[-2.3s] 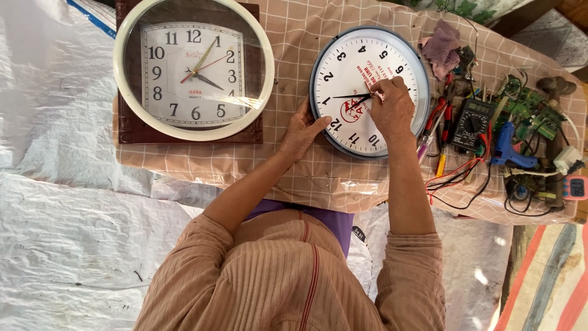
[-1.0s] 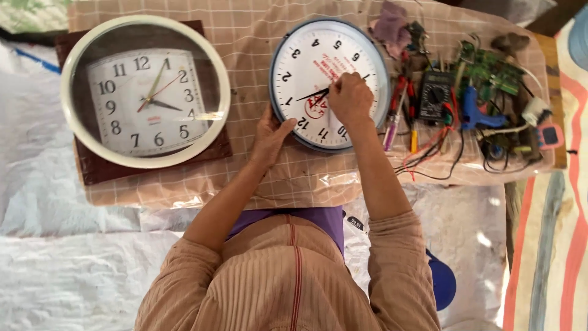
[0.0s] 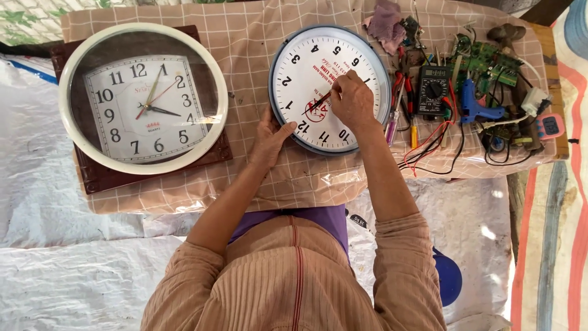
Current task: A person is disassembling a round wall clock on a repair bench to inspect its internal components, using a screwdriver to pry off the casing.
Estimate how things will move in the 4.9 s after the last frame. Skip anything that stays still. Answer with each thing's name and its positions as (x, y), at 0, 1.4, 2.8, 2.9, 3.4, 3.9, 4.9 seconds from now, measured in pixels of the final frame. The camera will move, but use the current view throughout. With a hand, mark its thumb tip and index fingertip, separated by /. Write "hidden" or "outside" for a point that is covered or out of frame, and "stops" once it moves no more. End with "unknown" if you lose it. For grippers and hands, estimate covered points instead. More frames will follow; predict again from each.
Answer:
left hand: (297, 123)/(280, 96) (327, 88)/(324, 91) (331, 86)/(333, 87) (327, 88)/(336, 88) (330, 87)/(325, 88) (331, 87)/(326, 86) (330, 87)/(321, 90)
right hand: (335, 90)/(335, 90) (338, 150)/(341, 147) (335, 149)/(337, 146) stops

